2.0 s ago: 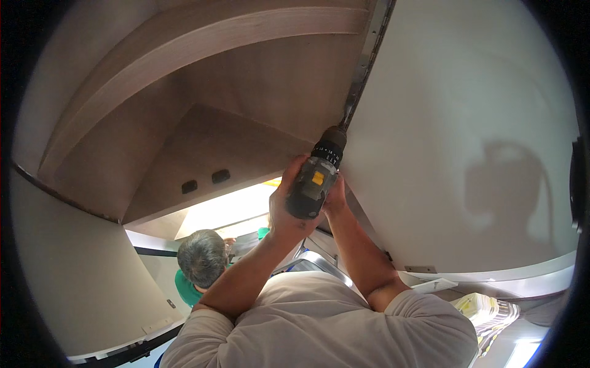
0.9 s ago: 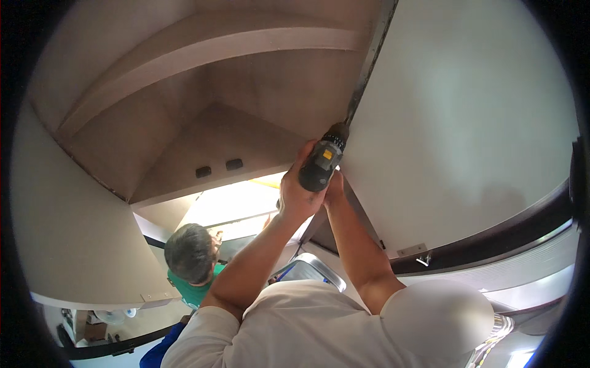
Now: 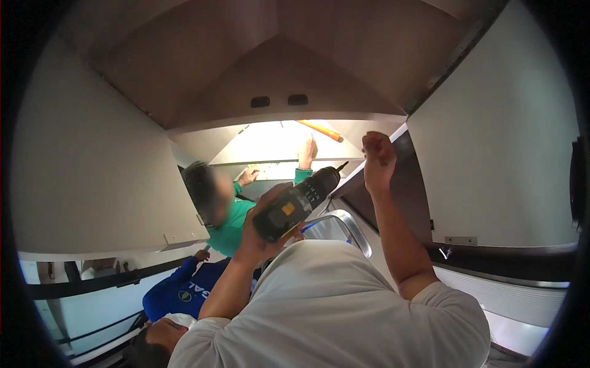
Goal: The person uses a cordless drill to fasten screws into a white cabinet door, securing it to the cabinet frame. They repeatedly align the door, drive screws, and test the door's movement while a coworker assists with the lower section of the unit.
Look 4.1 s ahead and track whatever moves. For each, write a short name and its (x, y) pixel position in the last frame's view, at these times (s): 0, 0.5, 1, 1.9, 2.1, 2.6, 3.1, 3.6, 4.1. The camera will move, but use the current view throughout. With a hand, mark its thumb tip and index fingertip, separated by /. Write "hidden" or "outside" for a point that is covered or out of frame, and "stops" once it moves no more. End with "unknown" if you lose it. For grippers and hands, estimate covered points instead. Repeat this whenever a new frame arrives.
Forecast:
black and yellow cordless drill: (293, 207) (263, 183) (272, 182) (280, 187) (291, 188) (276, 192) (256, 213) (256, 196) (257, 191)
white cabinet door: (493, 147) (493, 147) (493, 147) (550, 125) (558, 124) (528, 123) (410, 17) (374, 11) (357, 25)
left hand: (302, 225)/(284, 186) (267, 209)/(242, 181) (269, 213)/(249, 184) (291, 205)/(274, 174) (302, 207)/(288, 175) (287, 211)/(270, 182) (268, 227)/(247, 201) (268, 209)/(249, 183) (269, 208)/(253, 183)
right hand: (366, 138)/(368, 136) (192, 312)/(207, 278) (125, 325)/(151, 304) (497, 253)/(498, 232) (468, 253)/(484, 234) (359, 231)/(389, 202) (292, 114)/(299, 110) (272, 74)/(278, 69) (270, 77)/(273, 73)

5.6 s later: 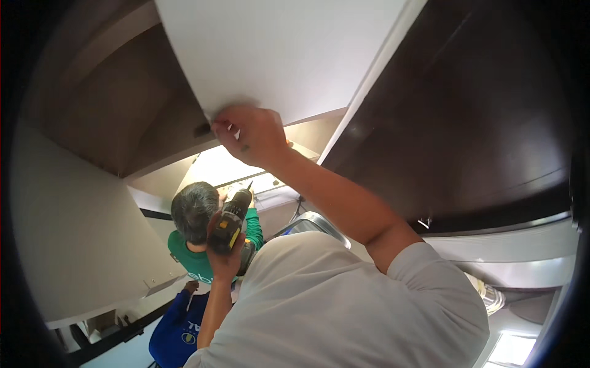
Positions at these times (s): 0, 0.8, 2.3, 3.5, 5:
black and yellow cordless drill: (229, 225) (222, 223) (240, 221) (223, 238) (231, 225)
white cabinet door: (281, 51) (261, 16) outside (313, 7) outside
left hand: (244, 237)/(221, 215) (234, 235)/(220, 216) (258, 230)/(230, 212) (239, 245)/(213, 227) (247, 238)/(230, 219)
right hand: (221, 126)/(222, 125) (211, 127)/(211, 127) (228, 108)/(233, 105) (227, 110)/(225, 104) (209, 110)/(222, 113)

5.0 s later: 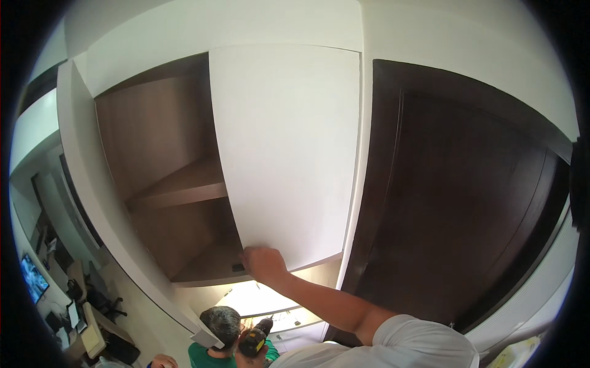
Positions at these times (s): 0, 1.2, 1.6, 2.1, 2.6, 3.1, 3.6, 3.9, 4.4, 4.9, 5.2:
black and yellow cordless drill: (254, 338) (243, 338) (248, 336) (240, 326) (242, 334) (240, 326) (253, 332) stops
white cabinet door: (288, 152) (293, 155) (301, 156) (301, 148) (303, 146) (299, 150) (283, 155) (283, 155) (283, 157) (285, 156) (288, 154)
left hand: (266, 348)/(253, 334) (256, 345)/(244, 336) (260, 344)/(249, 335) (252, 335)/(238, 322) (253, 343)/(238, 331) (255, 335)/(240, 322) (266, 341)/(247, 328) (268, 339)/(248, 325) (266, 343)/(248, 330) stops
right hand: (243, 258)/(251, 261) (236, 204)/(263, 169) (200, 60)/(215, 52) (204, 63)/(210, 59) (205, 64)/(209, 64) (200, 67)/(205, 61) (222, 80)/(211, 65) (226, 84)/(213, 72) (226, 116)/(218, 97) (227, 141)/(224, 119) (219, 145)/(220, 123)

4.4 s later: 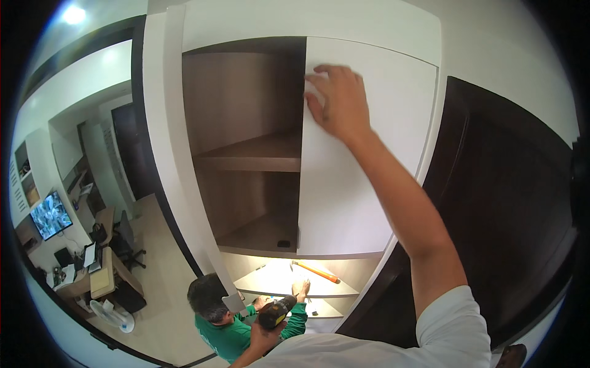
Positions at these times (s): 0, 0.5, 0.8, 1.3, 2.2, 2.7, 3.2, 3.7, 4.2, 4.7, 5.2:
white cabinet door: (361, 149) (361, 149) (365, 148) (354, 156) (344, 208) (357, 165) (360, 148) (358, 147) (355, 145) (359, 158) (367, 163)
left hand: (286, 324)/(272, 308) (284, 321)/(274, 303) (284, 325)/(273, 306) (278, 320)/(260, 297) (277, 327)/(268, 314) (276, 326)/(266, 309) (284, 320)/(270, 303) (284, 318)/(272, 303) (279, 324)/(267, 306) stops
right hand: (314, 99)/(309, 78) (309, 122)/(310, 100) (302, 124)/(306, 103) (305, 275)/(310, 260) (292, 234)/(299, 239) (298, 261)/(307, 264) (295, 241)/(302, 243) (290, 236)/(304, 241) (292, 237)/(299, 241) (292, 236)/(300, 240) (305, 232)/(312, 234)

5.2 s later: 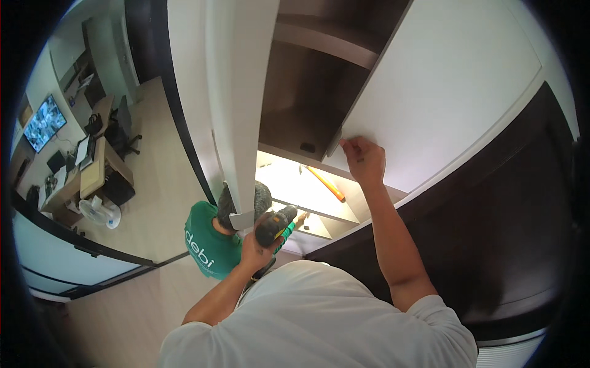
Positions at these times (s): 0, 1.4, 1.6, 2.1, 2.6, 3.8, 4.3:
black and yellow cordless drill: (274, 227) (275, 219) (270, 207) (267, 206) (267, 202) (282, 230) (288, 231)
white cabinet door: (438, 97) (425, 122) (397, 124) (390, 87) (396, 55) (428, 74) (441, 94)
left hand: (282, 239)/(271, 216) (284, 232)/(271, 207) (279, 221)/(269, 204) (276, 219)/(270, 211) (277, 219)/(266, 202) (286, 243)/(280, 235) (293, 244)/(286, 234)
right hand: (344, 142)/(350, 146) (336, 165)/(343, 154) (320, 152)/(329, 148) (318, 147)/(321, 149) (312, 146)/(314, 147) (421, 183)/(432, 179) (425, 190)/(429, 186)

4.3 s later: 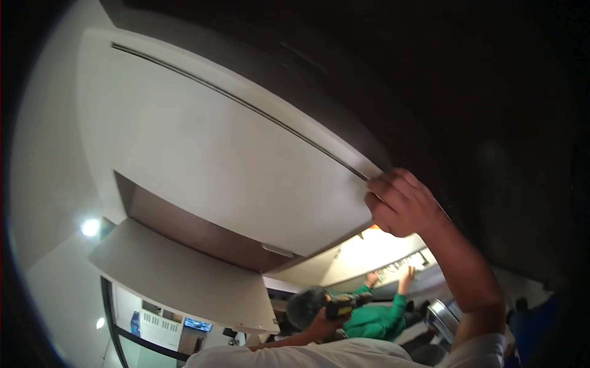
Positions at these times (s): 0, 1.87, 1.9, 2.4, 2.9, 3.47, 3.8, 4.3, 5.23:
black and yellow cordless drill: (343, 306) (327, 304) (328, 303) (334, 289) (327, 288) (327, 302) (315, 298) (313, 305) (325, 322)
white cabinet door: (226, 161) (228, 151) (231, 140) (273, 11) (277, 242) stops
left hand: (350, 316)/(347, 308) (335, 315)/(329, 302) (335, 314)/(330, 301) (340, 302)/(335, 281) (334, 299)/(329, 282) (333, 314)/(327, 297) (322, 309)/(314, 291) (320, 316)/(309, 296) (331, 330)/(320, 312)
right hand: (377, 206)/(375, 197) (321, 324)/(322, 325) (330, 331)/(331, 331) (434, 351)/(460, 341) (340, 322)/(332, 308) (366, 206)/(359, 202) (336, 212)/(335, 207) (309, 210)/(308, 208) (387, 231)/(388, 225)

